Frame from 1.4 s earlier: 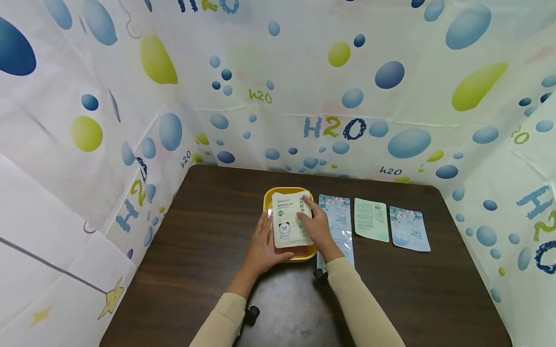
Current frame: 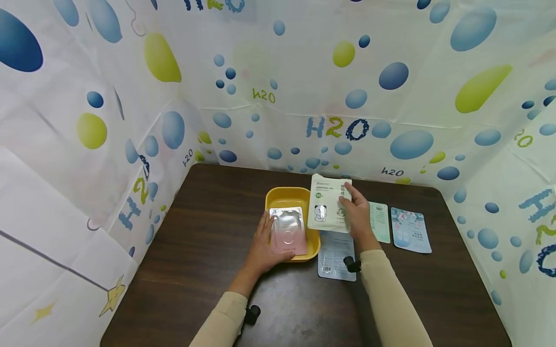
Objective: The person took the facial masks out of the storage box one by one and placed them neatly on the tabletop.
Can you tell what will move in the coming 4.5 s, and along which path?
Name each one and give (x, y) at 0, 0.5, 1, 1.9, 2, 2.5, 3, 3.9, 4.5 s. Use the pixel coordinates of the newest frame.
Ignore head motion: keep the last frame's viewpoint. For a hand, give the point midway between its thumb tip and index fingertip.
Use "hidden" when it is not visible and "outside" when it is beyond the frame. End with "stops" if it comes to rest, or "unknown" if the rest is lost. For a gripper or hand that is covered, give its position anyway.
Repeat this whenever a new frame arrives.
cream mask packet with bear picture: (330, 203) (346, 208) (357, 219) (370, 241) (371, 243) (377, 253) (379, 258) stops
right hand: (336, 188) (352, 193) (362, 204) (374, 223) (374, 225) (377, 236) (380, 241) (379, 244) (384, 244)

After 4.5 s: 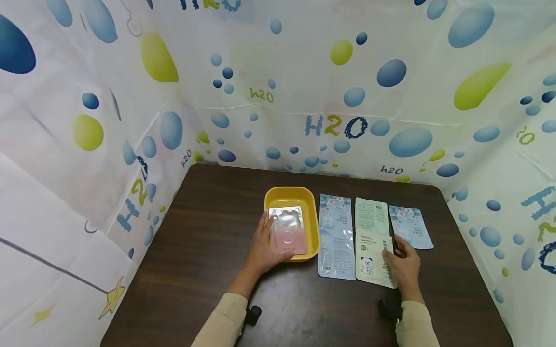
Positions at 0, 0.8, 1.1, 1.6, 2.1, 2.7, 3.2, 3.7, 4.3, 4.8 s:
right hand: (384, 243) (390, 240) (390, 235) (393, 224) (388, 212) (377, 197) (361, 186) (337, 184) (313, 190) (298, 200)

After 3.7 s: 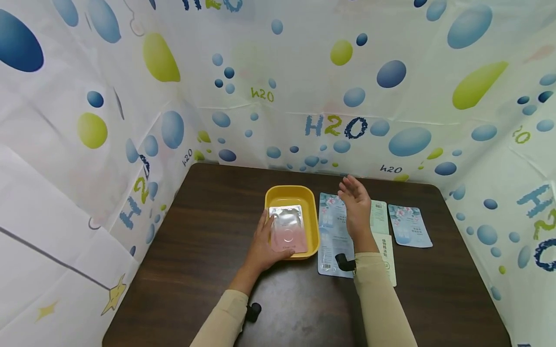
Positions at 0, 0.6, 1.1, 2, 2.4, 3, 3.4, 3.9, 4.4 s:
pink and silver mask packet: (288, 228) (288, 228) (288, 228) (287, 229) (286, 228) (286, 227) (288, 225) (288, 221) (291, 217)
right hand: (337, 183) (313, 189) (299, 198) (287, 209) (287, 209) (282, 212) (285, 209) (288, 207) (289, 203)

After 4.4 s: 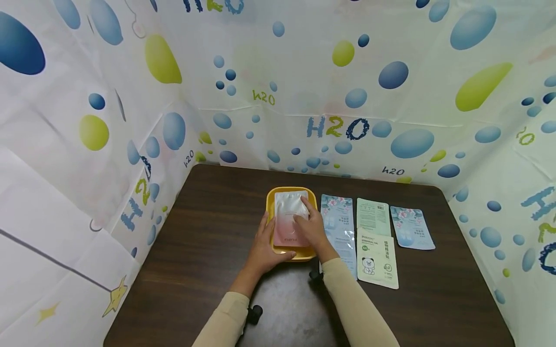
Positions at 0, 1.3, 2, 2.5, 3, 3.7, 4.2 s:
pink and silver mask packet: (292, 219) (329, 200) (373, 207) (406, 233) (423, 264) (423, 276) (422, 276)
right hand: (291, 204) (333, 185) (378, 192) (410, 218) (426, 248) (423, 261) (423, 263)

